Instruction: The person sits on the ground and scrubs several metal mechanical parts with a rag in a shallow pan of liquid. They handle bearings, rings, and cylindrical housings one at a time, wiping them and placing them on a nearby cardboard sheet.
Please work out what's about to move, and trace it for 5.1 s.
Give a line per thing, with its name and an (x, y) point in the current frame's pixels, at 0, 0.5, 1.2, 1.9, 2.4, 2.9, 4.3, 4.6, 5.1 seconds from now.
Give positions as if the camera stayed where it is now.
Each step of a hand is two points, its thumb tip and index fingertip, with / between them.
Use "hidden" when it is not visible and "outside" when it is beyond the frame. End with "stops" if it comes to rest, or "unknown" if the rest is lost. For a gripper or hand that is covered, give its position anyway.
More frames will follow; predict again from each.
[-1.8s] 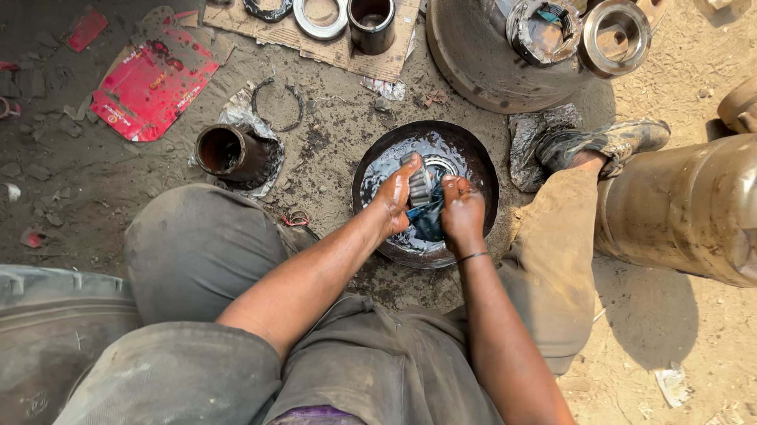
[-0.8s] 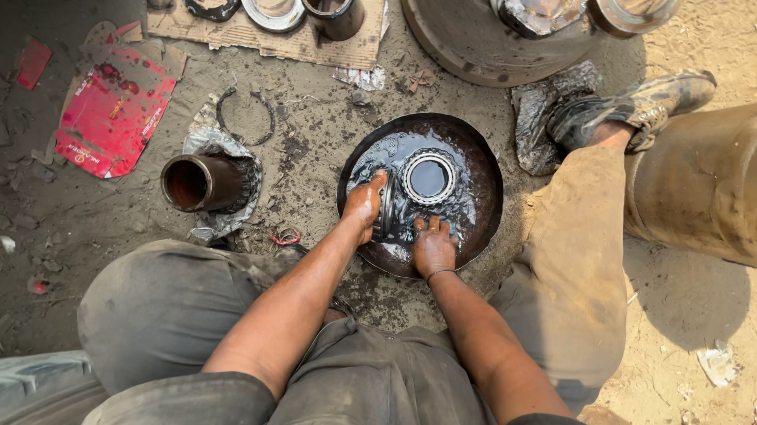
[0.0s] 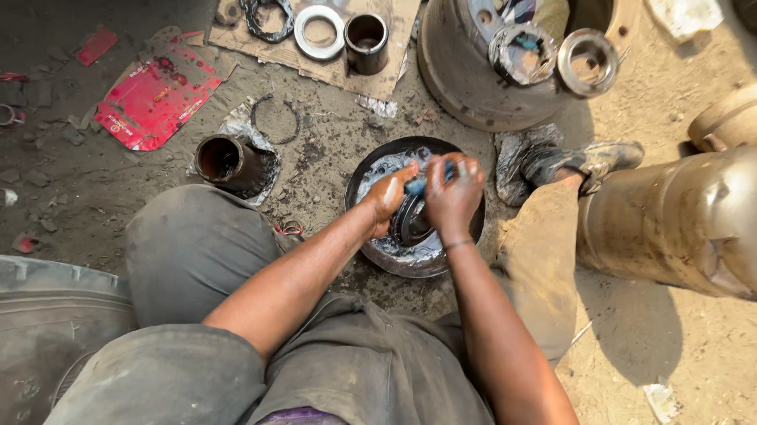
large tapered roller bearing: (410, 213) (406, 200) (388, 189) (373, 197) (397, 198) (418, 200) (429, 196) (423, 195) (435, 195)
dark blue wet rag: (428, 179) (426, 196) (397, 240) stops
left hand: (416, 165)/(418, 169) (407, 180)/(414, 192) (394, 173)/(392, 188) (375, 173)/(381, 186) (394, 166)/(400, 186) (429, 180)/(404, 212) (420, 186)/(399, 167) (407, 195)/(403, 184) (427, 190)/(416, 161)
right hand: (431, 159)/(440, 169) (441, 184)/(429, 186) (442, 189)/(442, 194) (431, 202)/(430, 211) (400, 192)/(401, 179) (426, 186)/(426, 190) (446, 205)/(445, 205) (431, 208)/(425, 214) (486, 195)/(457, 198)

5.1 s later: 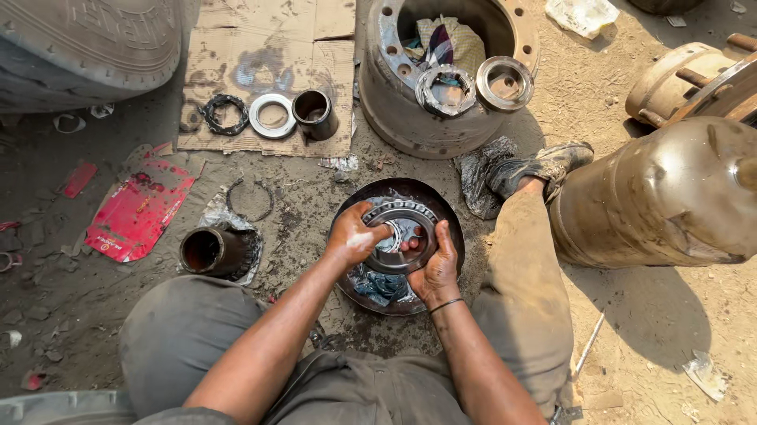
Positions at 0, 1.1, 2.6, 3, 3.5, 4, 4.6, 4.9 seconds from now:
large tapered roller bearing: (401, 236) (417, 240) (364, 250) (378, 249) (378, 249) (380, 258) (383, 266) (381, 269)
dark blue wet rag: (386, 286) (386, 286) (414, 264) (373, 262) (364, 263) (403, 259) (391, 239) (391, 242)
left hand: (392, 235)/(378, 211) (401, 238)/(412, 216) (352, 227)/(366, 236) (372, 233)/(378, 237) (373, 233)/(384, 249) (359, 230)/(381, 245) (370, 228)/(389, 246) (374, 235)/(390, 246)
right hand: (445, 223)/(421, 233) (498, 227)/(437, 223) (414, 264)/(414, 257) (372, 260)/(385, 236) (368, 253)/(381, 244) (421, 230)/(414, 233) (405, 240)/(404, 233) (400, 237)/(397, 232)

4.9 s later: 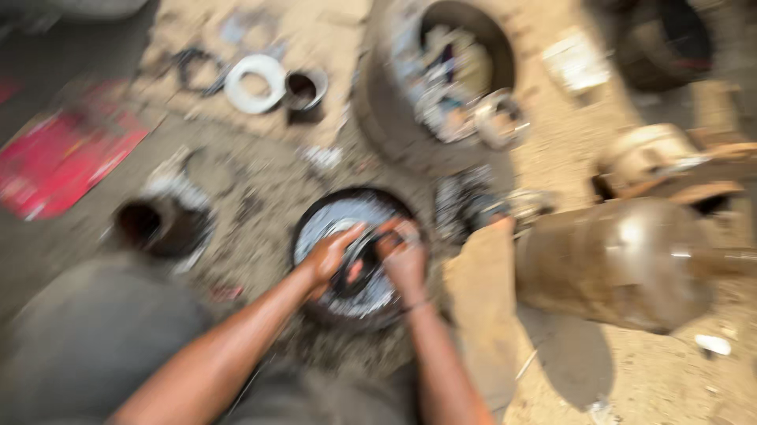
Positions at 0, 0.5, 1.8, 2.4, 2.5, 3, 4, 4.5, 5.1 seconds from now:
large tapered roller bearing: (356, 262) (360, 261) (373, 266) (361, 242) (350, 239) (342, 245) (367, 264) (378, 266) (391, 248)
dark blue wet rag: (386, 240) (396, 243) (401, 261) (358, 293) (360, 284) stops
left hand: (357, 226)/(370, 240) (362, 223)/(370, 238) (377, 230)/(381, 251) (363, 219)/(366, 231) (354, 225)/(358, 232) (344, 228)/(352, 237) (366, 233)/(364, 270) (378, 246)/(363, 276) (383, 216)/(380, 212)
right hand: (384, 233)/(383, 228) (385, 237)/(387, 231) (403, 242)/(406, 238) (357, 273)/(355, 272) (357, 275)/(358, 274) (416, 257)/(413, 255) (370, 243)/(376, 237) (381, 243)/(372, 252) (393, 244)/(396, 254)

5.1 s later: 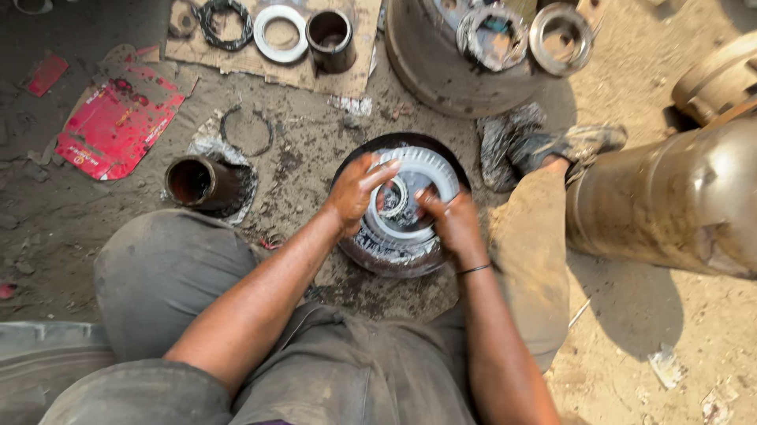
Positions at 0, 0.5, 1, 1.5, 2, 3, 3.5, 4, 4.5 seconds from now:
large tapered roller bearing: (412, 196) (407, 176) (433, 155) (384, 171) (372, 243) (433, 203) (395, 202) (310, 5) outside
dark blue wet rag: (396, 242) (396, 242) (396, 242) (396, 242) (396, 242) (396, 242) (396, 242) (359, 228) (362, 229)
left hand: (400, 161)/(399, 159) (396, 165)/(383, 173) (405, 173)/(407, 122) (390, 162)/(387, 160) (372, 228)/(374, 227) (428, 269)/(424, 215) (385, 247)/(376, 210) (302, 18)/(284, 1) outside
right hand: (414, 192)/(418, 202) (420, 191)/(431, 181) (476, 195)/(494, 165) (428, 183)/(428, 180) (385, 239)/(383, 242) (516, 216)/(469, 206) (422, 191)/(400, 199) (378, 218)/(381, 226) (372, 216)/(375, 226)

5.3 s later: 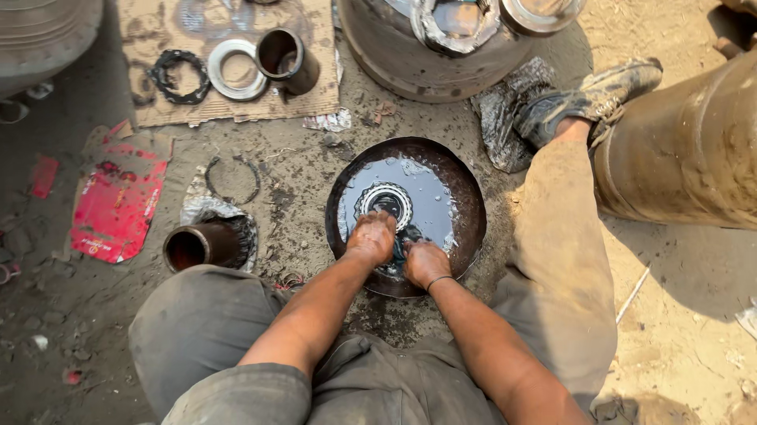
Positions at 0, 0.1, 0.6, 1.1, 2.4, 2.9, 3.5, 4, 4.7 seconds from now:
small tapered roller bearing: (383, 208) (383, 206) (388, 204) (374, 211) (393, 226) (378, 227) (369, 200) (386, 201) (381, 210)
dark blue wet rag: (405, 246) (408, 244) (398, 243) (403, 240) (425, 233) (421, 266) (366, 284) (384, 271) (405, 263)
left hand: (387, 229)/(385, 222) (388, 223)/(384, 221) (393, 222)/(383, 219) (360, 180)/(375, 195) (387, 200)/(388, 234) (329, 184)/(350, 201) (345, 201)/(378, 207) (350, 193)/(389, 203) (334, 187)/(356, 210)
right hand: (406, 267)/(407, 255) (414, 261)/(419, 254) (407, 247)/(415, 220) (408, 240)/(401, 224) (412, 194)/(401, 200) (413, 206)/(395, 215) (345, 273)/(367, 242) (366, 257)/(374, 245) (429, 208)/(400, 215)

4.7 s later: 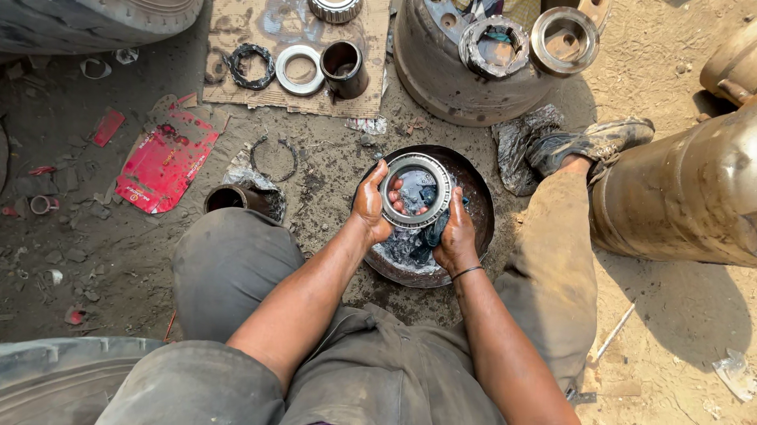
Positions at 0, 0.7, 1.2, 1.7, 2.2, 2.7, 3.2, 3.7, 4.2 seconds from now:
small tapered roller bearing: (414, 190) (396, 185) (399, 204) (420, 208) (425, 211) (412, 222) (422, 209) (434, 227) (459, 219)
dark blue wet rag: (433, 230) (409, 249) stops
left hand: (383, 156)/(397, 180) (398, 168)/(399, 182) (399, 190)/(404, 198) (412, 175)/(414, 217) (412, 161)/(420, 181) (411, 194)/(401, 186) (409, 203)/(403, 184) (425, 219)/(418, 199) (442, 241)/(432, 225)
right hand: (459, 190)/(432, 194) (470, 213)/(463, 215) (402, 196)/(395, 203) (423, 205)/(428, 207) (454, 174)/(437, 178) (429, 219)/(428, 213) (440, 222)/(439, 212) (477, 213)/(450, 224) (518, 216)/(474, 211)

